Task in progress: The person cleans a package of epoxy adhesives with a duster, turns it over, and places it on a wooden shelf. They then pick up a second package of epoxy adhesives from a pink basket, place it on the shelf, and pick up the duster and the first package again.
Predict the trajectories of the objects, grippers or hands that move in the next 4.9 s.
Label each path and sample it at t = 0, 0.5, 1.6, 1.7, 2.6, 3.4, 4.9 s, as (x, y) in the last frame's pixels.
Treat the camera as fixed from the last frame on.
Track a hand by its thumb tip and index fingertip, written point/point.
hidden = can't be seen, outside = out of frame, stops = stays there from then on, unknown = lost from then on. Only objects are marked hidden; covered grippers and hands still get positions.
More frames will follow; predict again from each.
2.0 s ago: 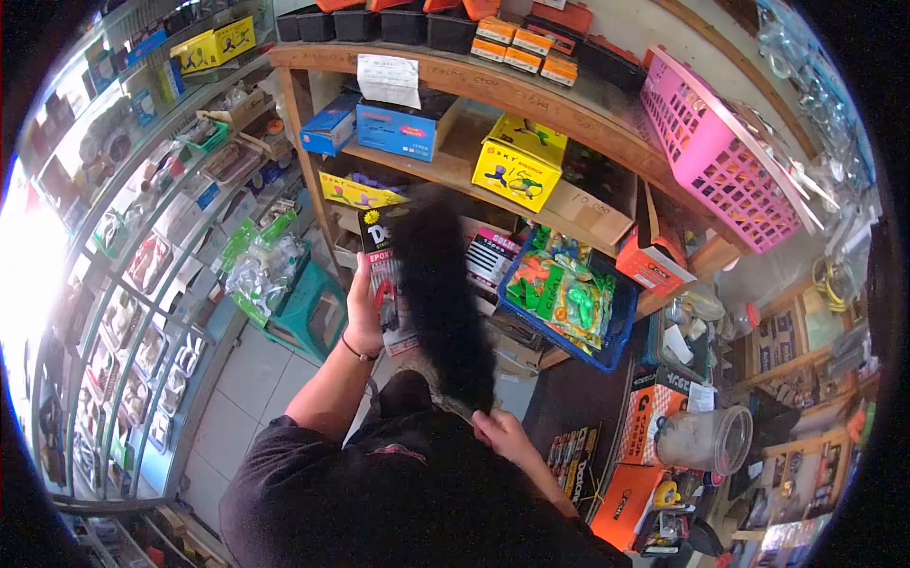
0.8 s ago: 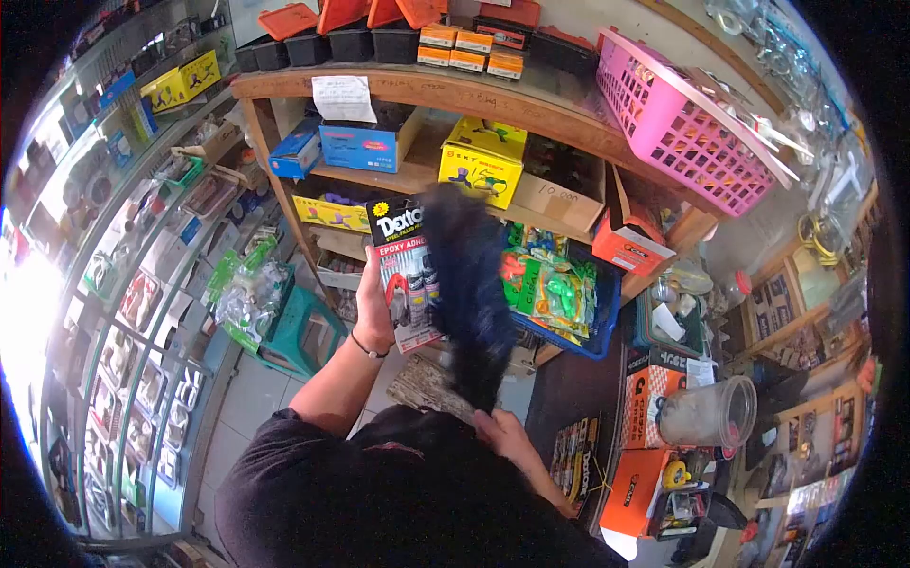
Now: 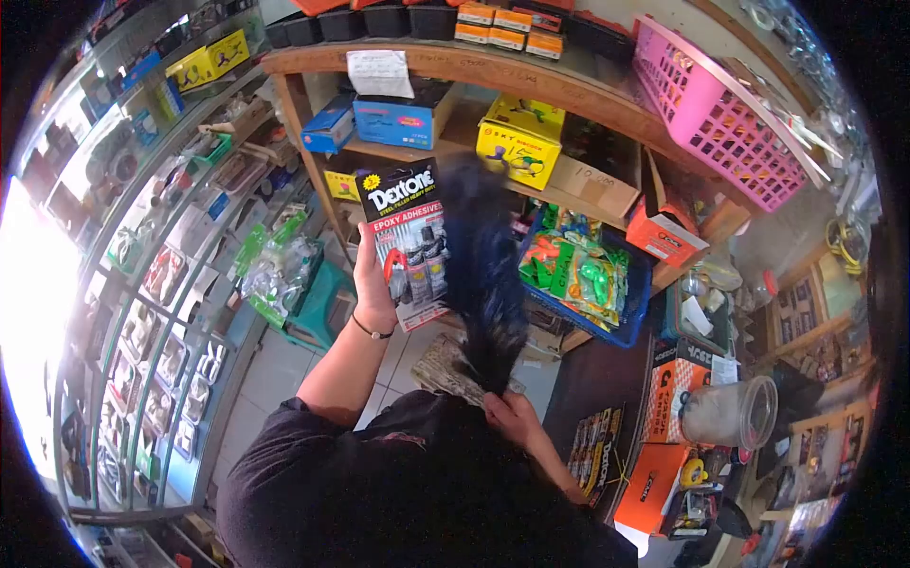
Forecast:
Dextone epoxy adhesive package: (409, 246) (388, 252) (387, 240) (383, 243) (375, 258) (320, 263) (178, 314)
black feather duster: (483, 274) (464, 263) (407, 281) (457, 264) (400, 293) (392, 279) (224, 363)
left hand: (361, 220)/(416, 207) (339, 223)/(412, 204) (334, 215)/(408, 197) (329, 220)/(400, 199) (331, 229)/(390, 212) (276, 239)/(341, 213) (157, 304)/(186, 284)
right hand: (485, 395)/(488, 410) (479, 392)/(488, 406) (469, 398)/(476, 403) (476, 387)/(478, 401) (463, 406)/(478, 418) (422, 403)/(433, 417) (280, 442)/(297, 460)

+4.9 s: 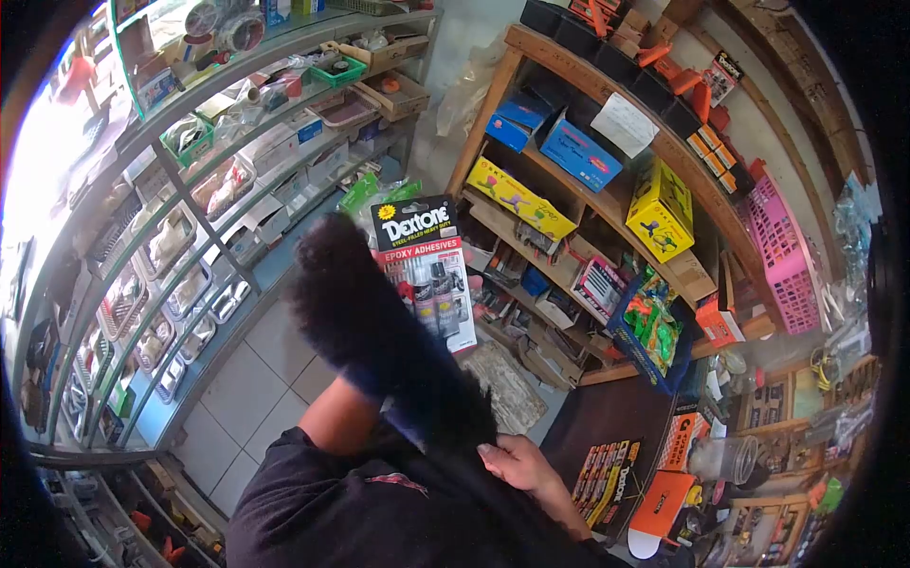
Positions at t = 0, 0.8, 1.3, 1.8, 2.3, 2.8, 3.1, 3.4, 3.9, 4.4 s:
Dextone epoxy adhesive package: (425, 277) (413, 275) (384, 300) (370, 298) (398, 316) (532, 273) (579, 262) (596, 270) (628, 271) (610, 285)
black feather duster: (388, 341) (395, 319) (432, 309) (451, 291) (450, 299) (493, 323) (588, 263) (600, 269) (545, 328) (578, 292)
left hand: (381, 248)/(451, 241) (366, 257)/(434, 250) (349, 270)/(407, 253) (315, 276)/(383, 251) (348, 301)/(400, 263) (497, 278)/(523, 245) (557, 242)/(576, 223) (577, 244)/(600, 230) (620, 251)/(632, 237) (597, 255)/(617, 242)
right hand: (482, 445)/(494, 463) (479, 440)/(492, 457) (480, 439)/(490, 460) (477, 422)/(481, 448) (525, 403)/(532, 427) (582, 391)/(588, 405) (609, 377)/(606, 394) (617, 374)/(616, 394) (617, 391)/(610, 401) (608, 390)/(599, 407)

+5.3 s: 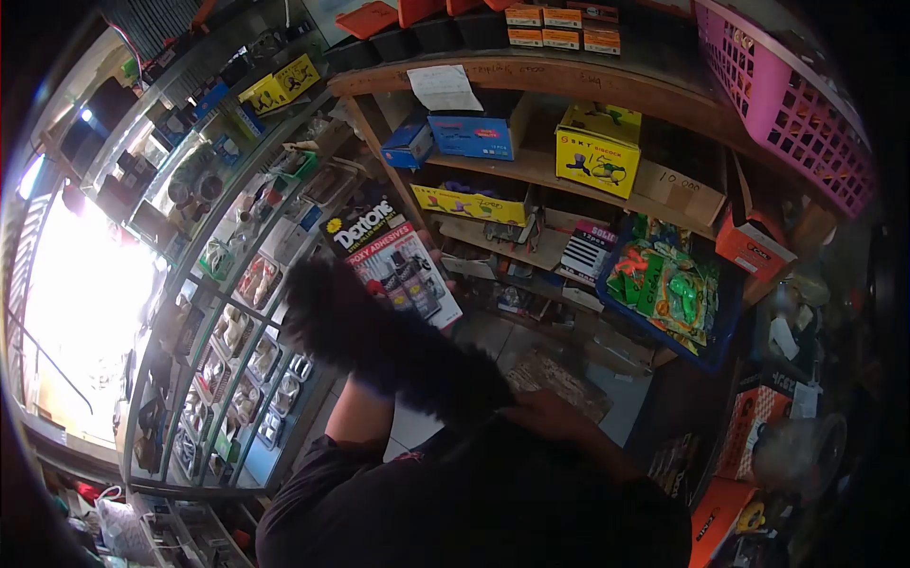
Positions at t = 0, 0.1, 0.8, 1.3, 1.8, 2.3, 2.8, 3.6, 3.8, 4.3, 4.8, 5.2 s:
Dextone epoxy adhesive package: (394, 270) (383, 279) (385, 288) (341, 302) (312, 327) (337, 276) (302, 255) (310, 276) (310, 274) (330, 267) (319, 268) (298, 266)
black feather duster: (391, 348) (455, 277) (370, 381) (392, 332) (400, 287) (361, 324) (332, 308) (406, 293) (398, 294) (380, 323) (365, 303) (344, 293)
left hand: (348, 262)/(404, 233) (326, 265)/(379, 232) (331, 276)/(394, 248) (290, 310)/(340, 261) (263, 333)/(299, 285) (300, 279)/(340, 247) (270, 256)/(300, 235) (283, 265)/(321, 246) (290, 253)/(324, 233) (310, 253)/(349, 239) (296, 264)/(325, 250) (280, 264)/(311, 249)
right hand: (503, 412)/(513, 416) (508, 398)/(514, 409) (497, 421)/(502, 421) (491, 409)/(503, 421) (467, 395)/(480, 416) (452, 404)/(469, 415) (380, 389)/(407, 409) (379, 414)/(394, 436) (389, 417)/(404, 441) (389, 428)/(409, 448) (369, 401)/(390, 422) (364, 377)/(379, 395)

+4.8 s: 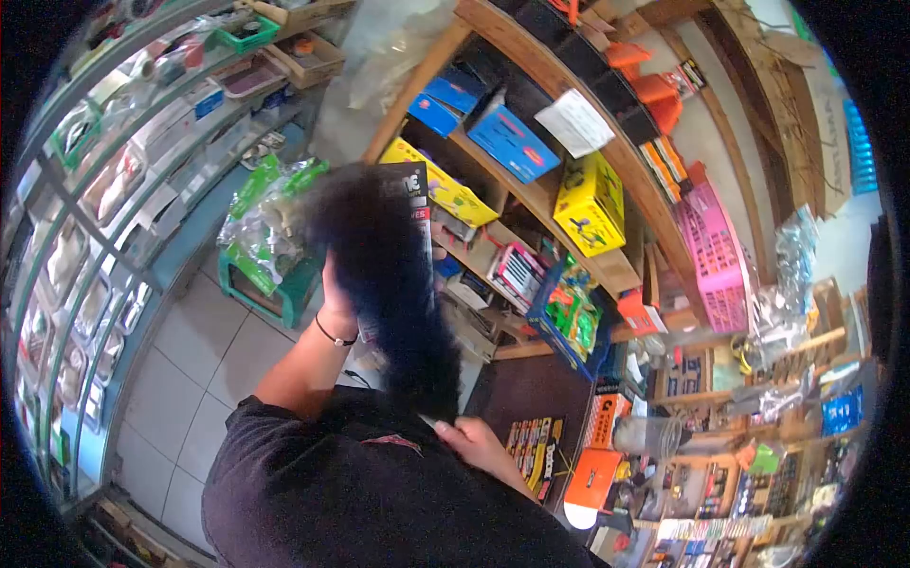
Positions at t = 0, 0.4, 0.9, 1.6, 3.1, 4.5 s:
Dextone epoxy adhesive package: (400, 244) (355, 225) (439, 256) (541, 301) (449, 307) (415, 313)
black feather duster: (390, 291) (357, 269) (453, 281) (541, 309) (398, 325) (440, 308)
left hand: (347, 217)/(410, 218) (319, 207)/(380, 204) (394, 214)/(437, 203) (519, 268)/(556, 271) (428, 288)/(465, 278) (387, 289)/(420, 280)
right hand: (437, 425)/(451, 441) (429, 399)/(440, 415) (480, 408)/(482, 428) (527, 419)/(523, 439) (473, 420)/(483, 433) (469, 407)/(475, 422)

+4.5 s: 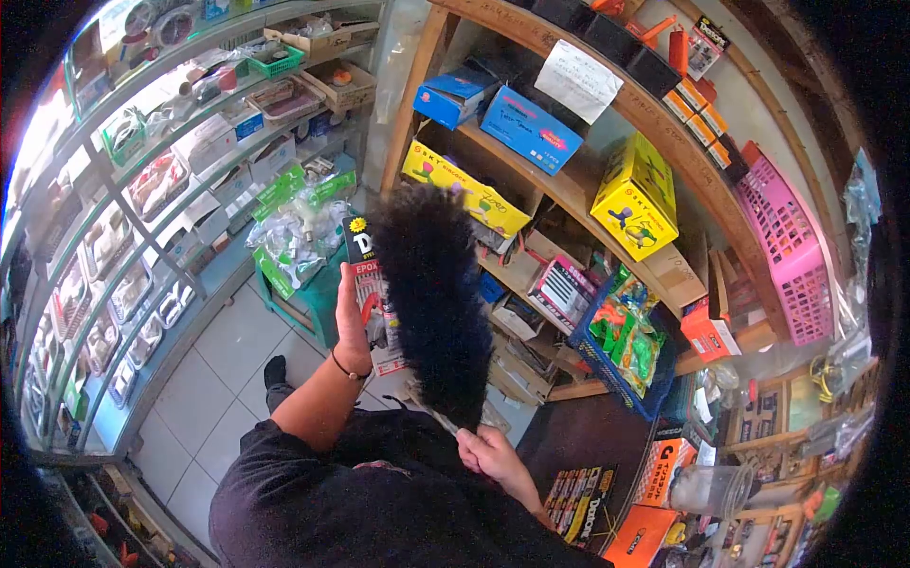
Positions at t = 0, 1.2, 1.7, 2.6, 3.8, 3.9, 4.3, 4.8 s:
Dextone epoxy adhesive package: (378, 294) (394, 288) (409, 275) (478, 286) (475, 273) (472, 278) (516, 257) (494, 268)
black feather duster: (434, 305) (428, 306) (395, 318) (451, 321) (462, 316) (529, 300) (469, 307) (464, 310)
left hand: (343, 260)/(386, 255) (363, 253)/(403, 246) (387, 255)/(429, 259) (461, 257)/(503, 281) (438, 243)/(492, 250) (425, 245)/(481, 252) (504, 245)/(533, 253) (459, 246)/(509, 243)
right hand: (460, 432)/(468, 454) (457, 429)/(466, 452) (452, 432)/(466, 454) (485, 439)/(488, 463) (506, 428)/(507, 452) (513, 424)/(516, 449) (513, 421)/(516, 442) (524, 419)/(534, 440)

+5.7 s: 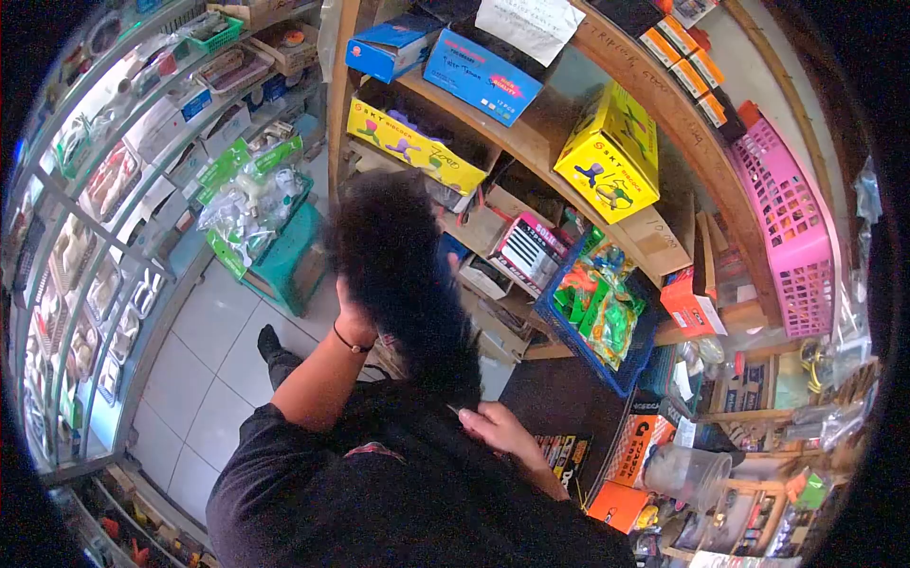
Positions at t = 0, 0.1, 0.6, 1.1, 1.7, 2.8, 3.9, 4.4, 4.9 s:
Dextone epoxy adhesive package: (397, 256) (396, 256) (398, 259) (385, 266) (381, 271) (369, 271) (361, 259) (352, 269) (354, 272)
black feather duster: (408, 288) (409, 287) (378, 312) (430, 292) (408, 298) (405, 286) (362, 298) (383, 289) (385, 290)
left hand: (363, 224)/(419, 216) (360, 236)/(420, 227) (381, 238)/(430, 240) (335, 241)/(389, 232) (356, 242)/(405, 232) (343, 237)/(389, 239) (328, 239)/(377, 232) (306, 242)/(343, 239) (327, 243)/(373, 236)
right hand: (462, 411)/(475, 431) (466, 409)/(477, 431) (461, 412)/(472, 432) (460, 416)/(466, 434) (451, 416)/(462, 436) (444, 407)/(446, 428) (420, 412)/(432, 429) (427, 407)/(435, 429) (433, 407)/(444, 430)

